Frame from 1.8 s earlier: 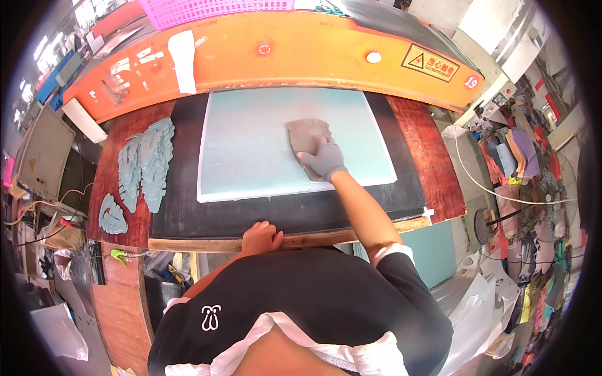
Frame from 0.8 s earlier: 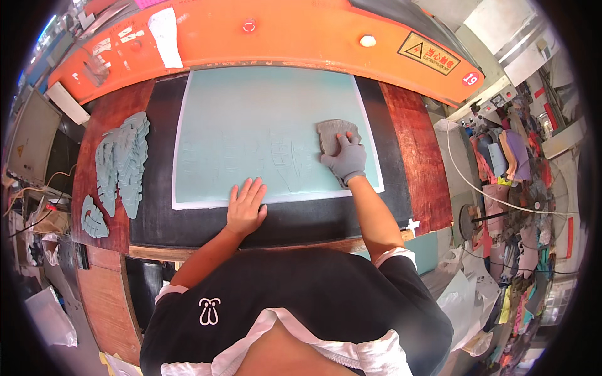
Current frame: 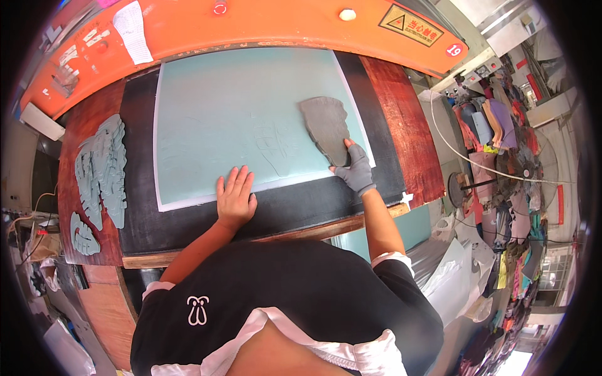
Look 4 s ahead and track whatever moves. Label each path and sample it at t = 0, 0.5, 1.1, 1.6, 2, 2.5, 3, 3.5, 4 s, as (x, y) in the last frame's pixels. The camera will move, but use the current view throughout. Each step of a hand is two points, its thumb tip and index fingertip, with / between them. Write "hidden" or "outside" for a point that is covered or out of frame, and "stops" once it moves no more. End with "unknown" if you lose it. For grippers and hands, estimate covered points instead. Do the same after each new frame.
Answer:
grey metal cutting die: (326, 127) (318, 125) (318, 125) (318, 125) (318, 125) (318, 125) (334, 195) (338, 227) (395, 231)
red wooden sliding table with black mat: (254, 155) (254, 155) (286, 195) (281, 193) (279, 176) (276, 190) (266, 232) (245, 235) (245, 235)
left hand: (250, 196)/(250, 175) (251, 191)/(253, 170) (256, 225)/(250, 225) (243, 207)/(239, 212) (237, 203)/(231, 207) (261, 251)/(250, 252) (291, 323)/(283, 325) (281, 313)/(274, 304) (276, 313)/(270, 306)
right hand: (332, 169)/(347, 141) (341, 212)/(351, 201) (339, 194)/(340, 194) (340, 194)/(347, 186) (313, 204)/(321, 185) (324, 250)/(335, 234) (333, 264)/(363, 247) (331, 277)/(353, 252) (389, 258)/(408, 239)

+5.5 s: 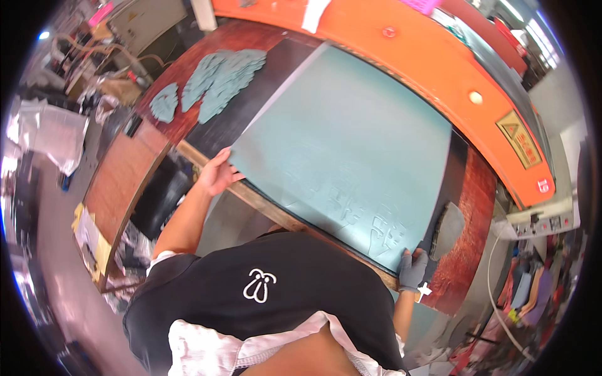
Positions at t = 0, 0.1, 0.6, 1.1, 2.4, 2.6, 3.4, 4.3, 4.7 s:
large teal sheet: (346, 155) (339, 154) (350, 139) (337, 144) (345, 149) (341, 149) (354, 146) (360, 161) (355, 155)
bunch of teal cut-out pieces: hidden hidden hidden (359, 116) (375, 118) (423, 101) (384, 169) (380, 222) (404, 207)
left hand: (231, 153)/(241, 149) (238, 155)/(249, 152) (260, 161)/(274, 163) (265, 169)/(278, 177) (287, 186)/(298, 193) (280, 185)/(295, 189) (321, 209)/(331, 216) (366, 236)/(377, 238) (357, 235)/(365, 238)
right hand: (406, 251)/(415, 250) (405, 240)/(425, 234) (272, 165)/(277, 153) (380, 89)/(375, 93) (396, 100)/(391, 102) (428, 91)/(420, 91) (405, 169)/(403, 167) (380, 260)/(389, 243) (423, 216)/(418, 212)

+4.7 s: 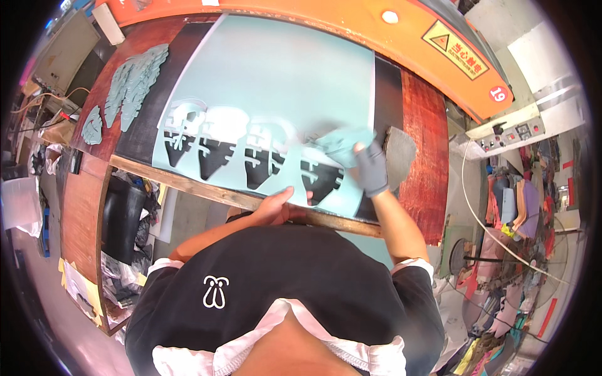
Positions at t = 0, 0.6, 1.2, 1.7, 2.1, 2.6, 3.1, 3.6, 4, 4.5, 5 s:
grey metal cutting die: (399, 156) (399, 156) (399, 156) (399, 156) (399, 156) (399, 156) (399, 156) (399, 156) (397, 155) (398, 156) (267, 81)
large teal sheet: (275, 108) (270, 97) (270, 97) (270, 97) (270, 97) (270, 97) (272, 101) (278, 107) (274, 100) (255, 105) (254, 93)
bunch of teal cut-out pieces: (342, 145) (395, 59) (302, 120) (194, 100) (90, 92) (122, 89) stops
left hand: (292, 186)/(304, 186) (292, 216)/(303, 213) (293, 127)/(284, 98) (166, 153)/(160, 140) (134, 174)/(132, 166) (129, 164)/(125, 156) (174, 146)/(178, 144) (171, 144)/(170, 139) (169, 155)/(164, 143) (173, 158)/(168, 145) (183, 129)/(184, 117)
right hand: (358, 147)/(351, 144) (414, 50)/(405, 50) (295, 124)/(287, 105) (159, 86)/(159, 90) (87, 93)/(87, 90) (131, 120)/(122, 116) (361, 176)/(368, 172) (378, 179)/(388, 178) (384, 154)/(406, 152) (392, 146)/(405, 145) (263, 77)/(284, 73)

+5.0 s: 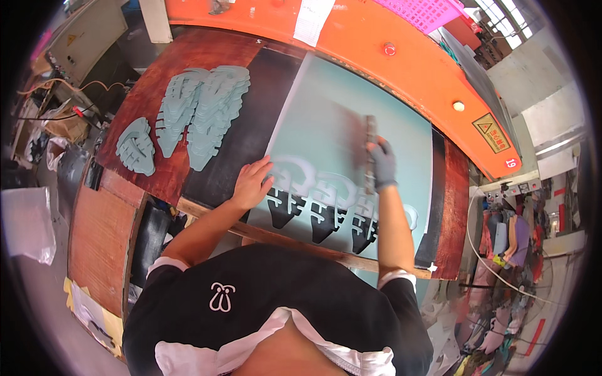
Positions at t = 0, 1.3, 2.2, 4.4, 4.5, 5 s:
grey metal cutting die: (371, 150) (314, 134) (298, 134) stops
red wooden sliding table with black mat: (306, 150) (306, 150) (306, 150) (299, 174) (297, 177) (290, 205)
left hand: (271, 179)/(271, 165) (303, 91)/(307, 90) (284, 106)/(282, 99) (232, 199)/(222, 204) (229, 219)/(219, 224) (223, 283)/(216, 284)
right hand: (368, 146)/(376, 138) (304, 166)/(324, 144) (336, 180)/(353, 168) (375, 241)/(376, 240) (371, 256)/(373, 257) (372, 301)/(379, 298)

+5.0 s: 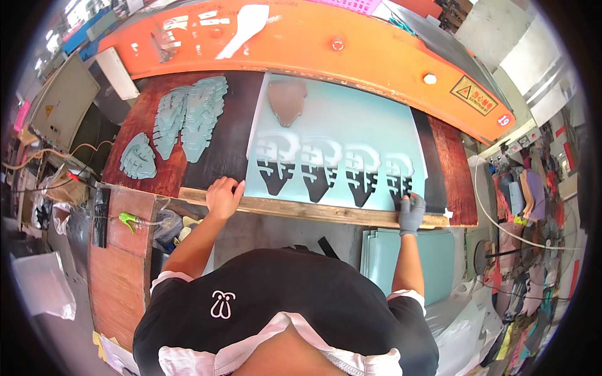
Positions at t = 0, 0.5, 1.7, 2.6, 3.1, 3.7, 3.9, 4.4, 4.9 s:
grey metal cutting die: (287, 101) (287, 101) (287, 101) (288, 168) (299, 172) (328, 183) (328, 182) (326, 181) (316, 191)
large teal sheet: (334, 136) (332, 151) (329, 191) (333, 181) stops
red wooden sliding table with black mat: (301, 146) (288, 182) stops
left hand: (243, 183)/(235, 189) (245, 210)/(246, 214) (241, 282)/(231, 285) (255, 201)/(251, 185) (259, 202)/(256, 185) (254, 200)/(252, 185) unknown
right hand: (406, 198)/(412, 196) (421, 211)/(419, 215) (356, 298)/(351, 294) (293, 200)/(307, 175) (273, 188)/(292, 159) (305, 200)/(324, 177) (304, 198)/(325, 175) (306, 199)/(327, 178) (366, 247)/(372, 245)

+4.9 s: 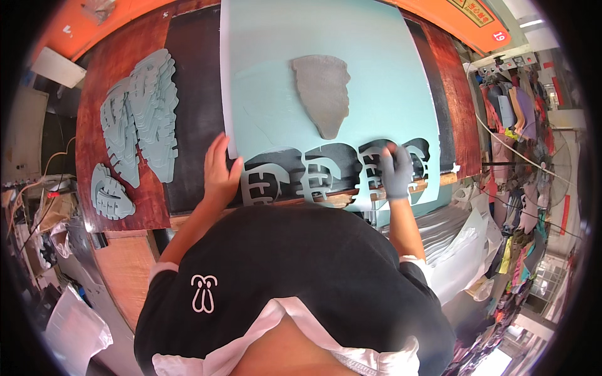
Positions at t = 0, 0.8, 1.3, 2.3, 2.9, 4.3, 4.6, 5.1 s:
grey metal cutting die: (322, 93) (322, 93) (322, 93) (322, 93) (322, 93) (369, 217) (369, 223) (369, 223)
large teal sheet: (327, 99) (327, 99) (327, 99) (327, 99) (327, 99) (327, 99) (327, 182) (322, 174)
red wooden sliding table with black mat: (277, 108) (289, 117) (303, 132) (304, 137) (304, 217) (325, 253) stops
left hand: (238, 162)/(228, 142) (227, 173)/(220, 184) (211, 166)/(209, 175) (216, 178)/(213, 187) (262, 276)/(259, 282) (270, 252)/(254, 241) (244, 228)/(240, 221) (233, 193)/(223, 191)
right hand: (381, 152)/(387, 149) (372, 153)/(376, 150) (464, 114)/(458, 108) (427, 139)/(426, 140) (385, 223)/(399, 212) (355, 235)/(373, 210) (417, 208)/(430, 198) (426, 201)/(428, 201)

